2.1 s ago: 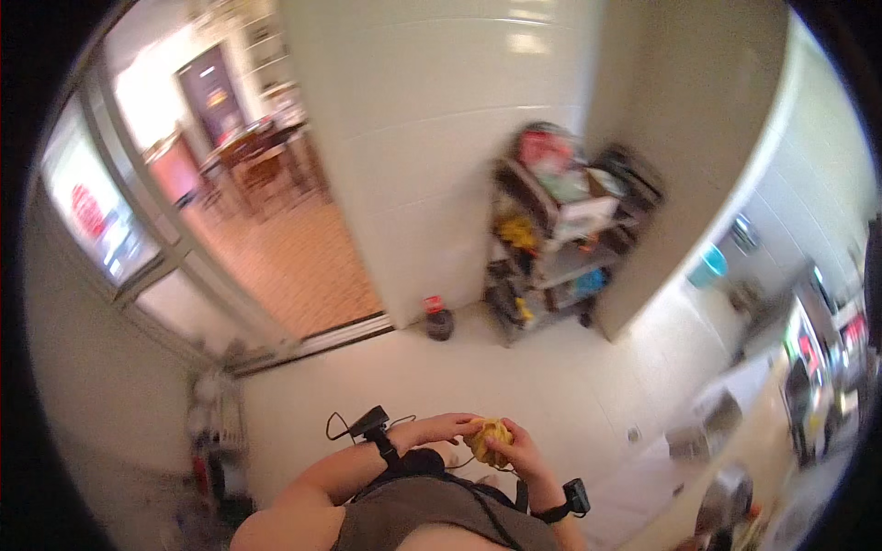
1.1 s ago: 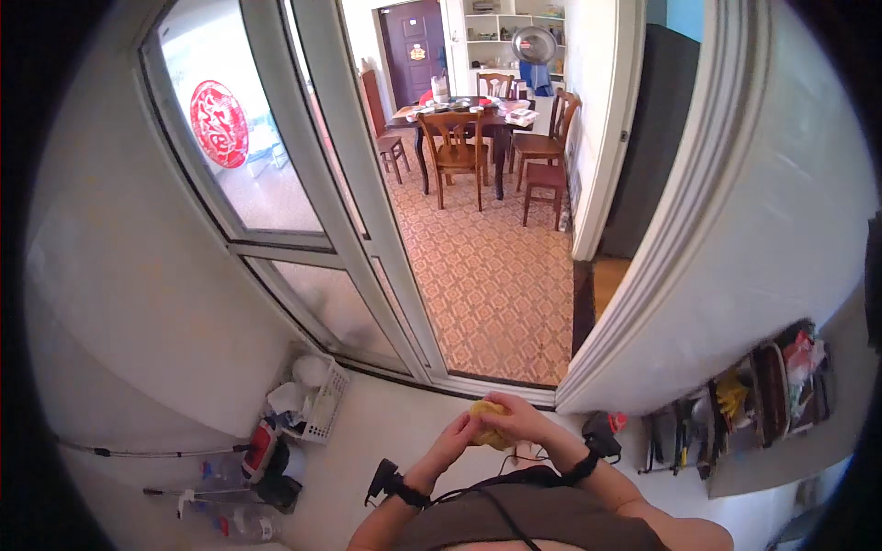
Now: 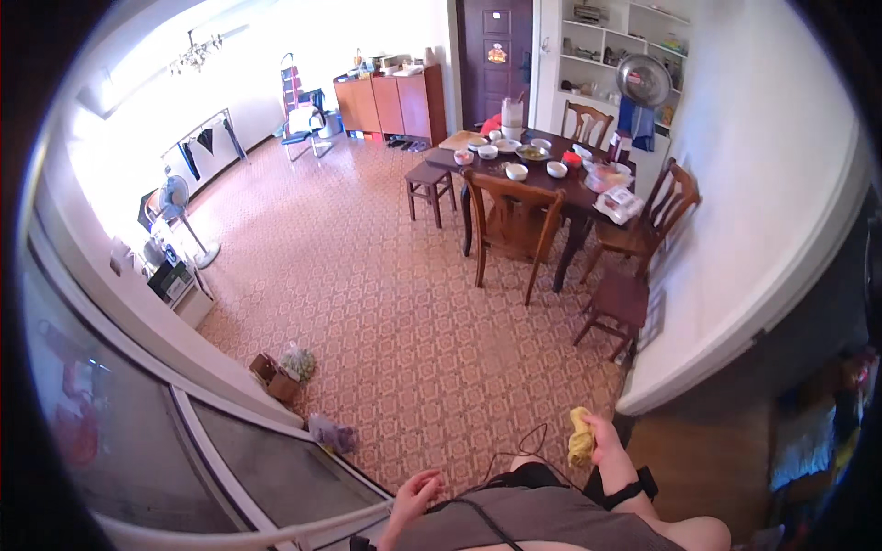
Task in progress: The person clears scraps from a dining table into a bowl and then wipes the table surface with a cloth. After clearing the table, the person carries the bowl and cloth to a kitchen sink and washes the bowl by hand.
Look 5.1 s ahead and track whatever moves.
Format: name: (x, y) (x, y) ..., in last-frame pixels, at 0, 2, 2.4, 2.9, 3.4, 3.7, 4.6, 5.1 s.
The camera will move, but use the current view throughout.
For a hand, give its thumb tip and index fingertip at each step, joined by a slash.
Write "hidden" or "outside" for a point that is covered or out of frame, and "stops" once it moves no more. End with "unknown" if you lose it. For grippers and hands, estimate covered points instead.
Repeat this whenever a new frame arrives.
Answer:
yellow cloth: (580, 437) (458, 135) (468, 133) (489, 165) stops
round white blender lid: hidden (478, 146) (478, 146) (480, 145) (478, 118) (476, 107) (467, 119) (457, 148)
left hand: (432, 478)/(435, 469) (455, 149)/(457, 155) (474, 155)/(472, 162) (473, 150)/(473, 154) (471, 126)/(474, 133) (472, 116)/(477, 121) (463, 129)/(466, 131) (450, 149)/(452, 151)
right hand: (582, 414)/(575, 413) (466, 131)/(473, 135) (476, 128)/(485, 131) (494, 162)/(502, 165) (472, 121)/(488, 121) (472, 111)/(485, 106) (472, 115)/(479, 114) (523, 98)/(531, 105)

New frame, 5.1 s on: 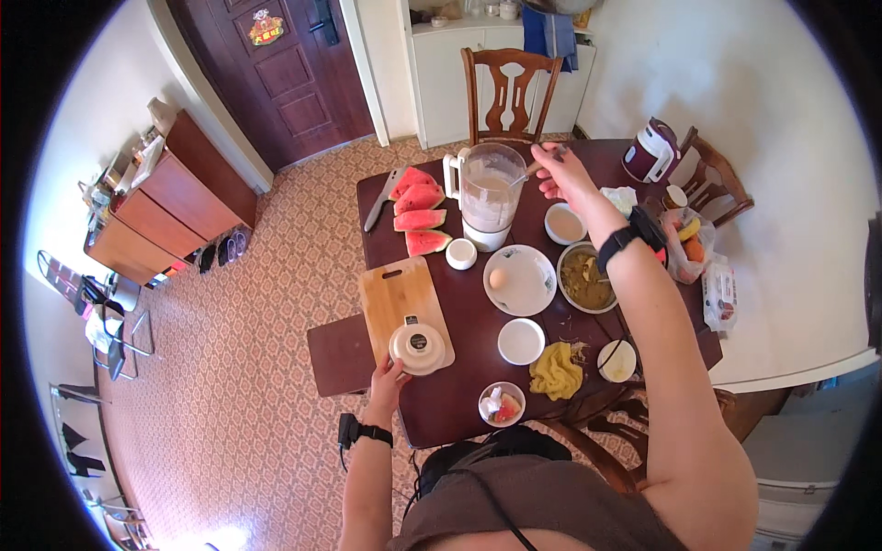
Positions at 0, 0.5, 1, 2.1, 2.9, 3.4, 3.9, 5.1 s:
round white blender lid: (416, 347) (424, 344) (435, 333) (460, 307) (468, 295) stops
empty white bowl: (521, 342) (521, 342) (521, 342) (521, 342) (518, 341) (502, 346) (501, 324) (506, 293)
egg: (496, 278) (496, 278) (496, 278) (496, 278) (496, 278) (503, 264) (599, 333) (650, 327)
left hand: (400, 356)/(398, 345) (406, 355)/(404, 343) (429, 341)/(412, 330) (450, 319)/(431, 301) (497, 347)/(491, 335) (477, 356)/(472, 348) (474, 335)/(470, 326) (487, 308)/(479, 303)
right hand: (537, 145)/(543, 149) (516, 156)/(517, 159) (526, 150)/(526, 154) (588, 334)/(584, 328) (543, 346)/(550, 331) (494, 276)/(499, 259) (595, 329)/(594, 320) (643, 329)/(642, 319)

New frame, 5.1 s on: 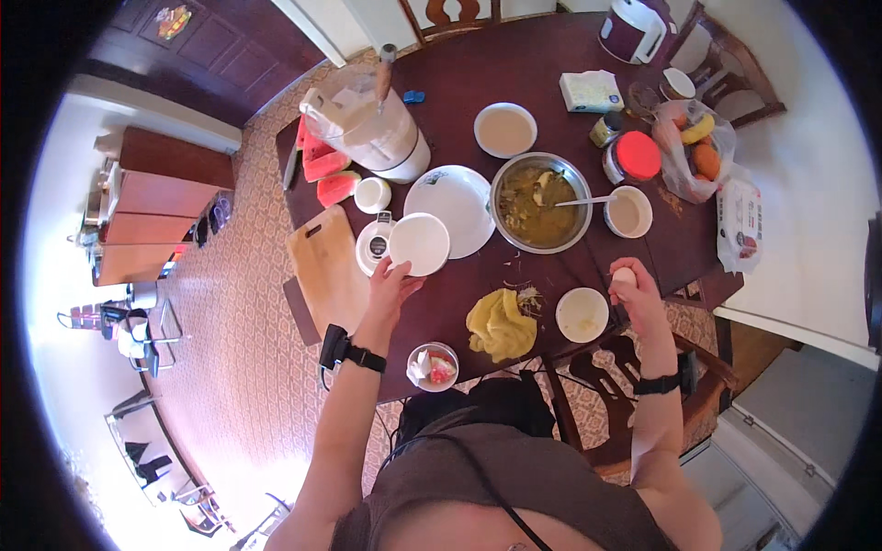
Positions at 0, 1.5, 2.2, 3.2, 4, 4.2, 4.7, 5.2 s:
yellow cloth: (500, 325) (500, 325) (500, 325) (500, 325) (500, 325) (500, 325) (510, 311) (606, 288)
empty white bowl: (419, 244) (421, 309) (421, 307) (423, 316) stops
egg: (624, 278) (451, 242) stops
black chopsticks: hidden hidden hidden (338, 348) (400, 381) (404, 381) (412, 395) (449, 412)
cream-colored used bowl: (582, 314) (582, 314) (582, 314) (578, 316) (642, 267) stops
small bowl with watermelon rind and tissue: (433, 366) (433, 366) (433, 366) (433, 366) (430, 361) (433, 364) (447, 392) (481, 421)
left hand: (406, 260)/(403, 251) (410, 319)/(405, 306) (406, 314)/(407, 309) (365, 342)/(389, 356) (418, 368)/(416, 352) (422, 368)/(421, 352) (431, 391)/(430, 375) (466, 420)/(464, 405)
right hand: (613, 280)/(614, 265) (597, 249)/(601, 241) (606, 302)/(611, 286) (574, 332)/(584, 329) (641, 274)/(643, 265) (645, 289)/(647, 279) (485, 332)/(482, 315) (613, 288)/(621, 273)

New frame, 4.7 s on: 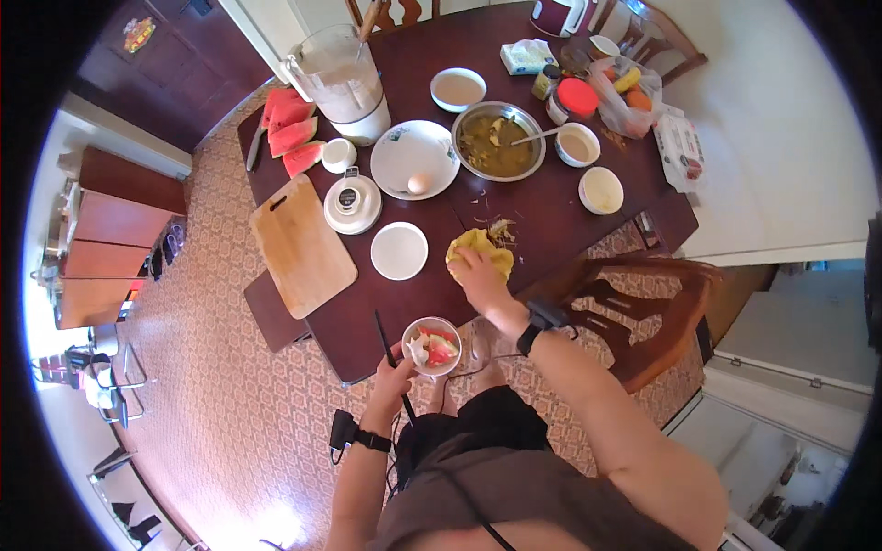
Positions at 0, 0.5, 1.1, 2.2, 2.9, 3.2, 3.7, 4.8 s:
yellow cloth: (478, 255) (565, 221) (534, 231) (544, 220) (533, 218) (559, 219) (501, 212) (484, 244)
black chopsticks: (393, 364) (435, 383) (481, 369) (498, 358) (496, 352) (500, 351) (500, 348) (505, 345)
small bowl with watermelon rind and tissue: (431, 346) (473, 381) (499, 336) (522, 331) (514, 315) (520, 313) (517, 307) (518, 302)
pile of food scraps: (502, 231) (502, 231) (502, 231) (502, 231) (502, 231) (502, 231) (502, 231) (500, 267)
left hand: (413, 353)/(408, 339) (456, 386)/(450, 373) (489, 346)/(481, 343) (513, 341)/(504, 332) (505, 323)/(491, 311) (511, 322)/(497, 310) (506, 317)/(493, 306) (505, 310)/(494, 302)
right hand: (458, 280)/(451, 259) (572, 216)/(575, 200) (536, 226)/(529, 206) (525, 316)/(522, 312) (536, 225)/(527, 196) (565, 212)/(560, 191) (514, 218)/(497, 200) (497, 239)/(475, 244)

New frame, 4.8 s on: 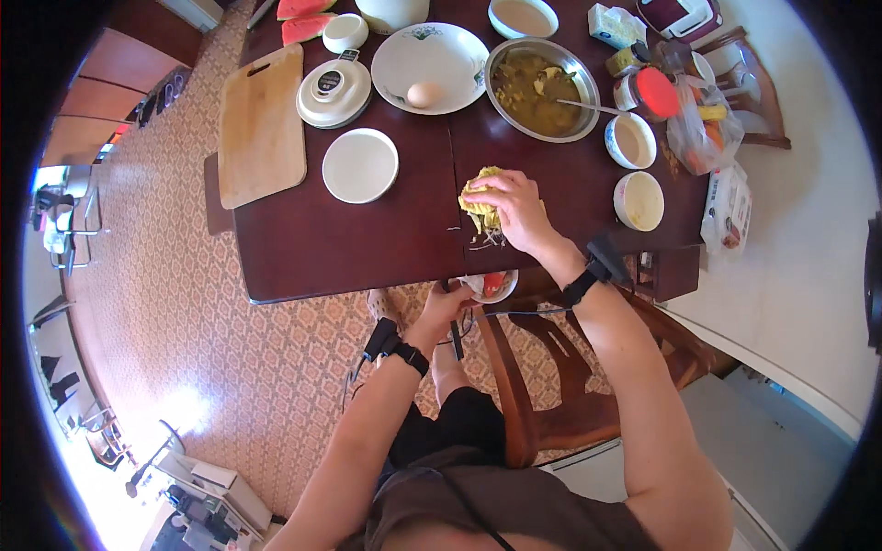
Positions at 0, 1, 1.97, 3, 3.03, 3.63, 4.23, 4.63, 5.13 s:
yellow cloth: (481, 200) (486, 252) (463, 314) (610, 243) (604, 247) (391, 278) (602, 194) (655, 214) (464, 197)
black chopsticks: (453, 322) (450, 321) (413, 334) (314, 347) (310, 344) (285, 272) (269, 306) (278, 288) (290, 324)
cream-colored used bowl: (638, 200) (638, 200) (638, 200) (603, 193) (596, 198) (337, 246) (316, 260) stops
small bowl with watermelon rind and tissue: (489, 282) (481, 285) (451, 315) (354, 317) (352, 313) (327, 239) (310, 258) (312, 256) (310, 263)
pile of food scraps: (487, 236) (485, 288) hidden (349, 303) (346, 299) (322, 225) (307, 240) (312, 238) (308, 245)
left hand: (470, 285)/(462, 269) (467, 290)/(458, 273) (438, 321)/(432, 301) (339, 336)/(332, 319) (331, 333)/(325, 314) (311, 259)/(311, 236) (295, 271)/(288, 252) (298, 271)/(292, 251) (296, 273)/(301, 265)
right hand: (499, 202)/(470, 196) (500, 235)/(478, 223) (483, 297)/(466, 279) (617, 210)/(610, 214) (608, 215)/(603, 221) (373, 240)/(389, 242) (598, 206)/(612, 190) (670, 202)/(678, 200) (460, 199)/(464, 175)

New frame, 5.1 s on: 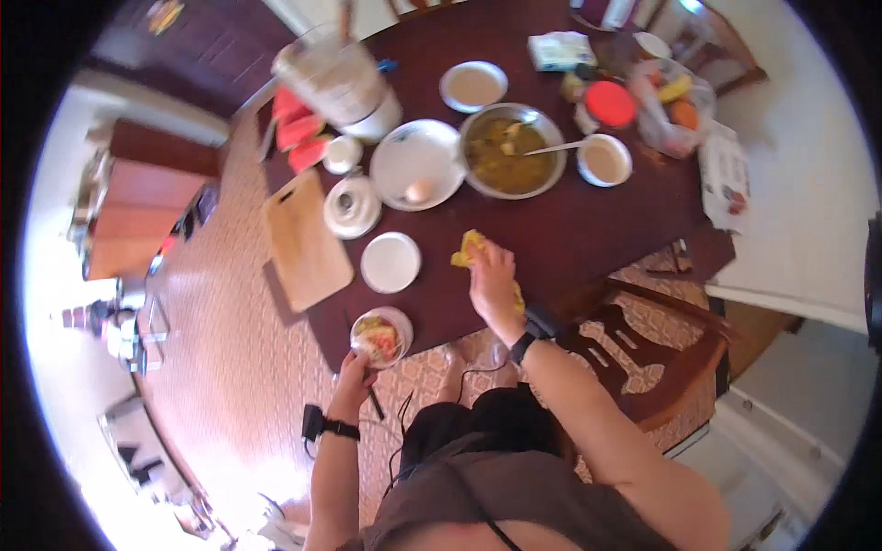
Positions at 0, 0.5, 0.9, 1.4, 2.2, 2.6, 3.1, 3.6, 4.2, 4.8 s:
yellow cloth: (477, 262) (411, 303) (441, 275) (451, 273) (451, 273) (451, 273) (388, 274) (479, 291) (432, 291) (440, 291)
empty white bowl: (390, 262) (390, 262) (390, 262) (381, 263) (385, 316) (360, 333) stops
black chopsticks: (371, 388) (344, 388) (330, 372) (343, 389) (337, 382) (328, 401) (326, 401) (331, 406) (326, 402) (317, 397)
cream-colored used bowl: (384, 336) (355, 359) (342, 347) (340, 352) (338, 357) (328, 375) (325, 374) (327, 381) (323, 377) (316, 376)
small bowl with watermelon rind and tissue: (376, 339) (356, 359) (348, 345) (351, 347) (349, 352) (336, 374) (334, 373) (336, 378) (333, 374) (326, 371)
pile of food scraps: (371, 326) (348, 347) (340, 331) (344, 335) (342, 341) (328, 362) (326, 361) (328, 367) (323, 362) (319, 359)
left hand: (367, 349)/(369, 341) (348, 373)/(348, 361) (338, 361)/(338, 350) (342, 361)/(343, 354) (339, 370)/(341, 357) (330, 390)/(330, 378) (328, 389)/(328, 378) (332, 395)/(332, 383) (326, 390)/(327, 379) (320, 388)/(319, 376)
right hand: (476, 263)/(472, 243) (409, 305)/(403, 290) (439, 264)/(437, 248) (407, 256)/(410, 236) (408, 314)/(406, 291) (395, 308)/(396, 277) (394, 269)/(373, 257) (472, 293)/(454, 290) (426, 306)/(411, 300) (388, 325)/(382, 307)

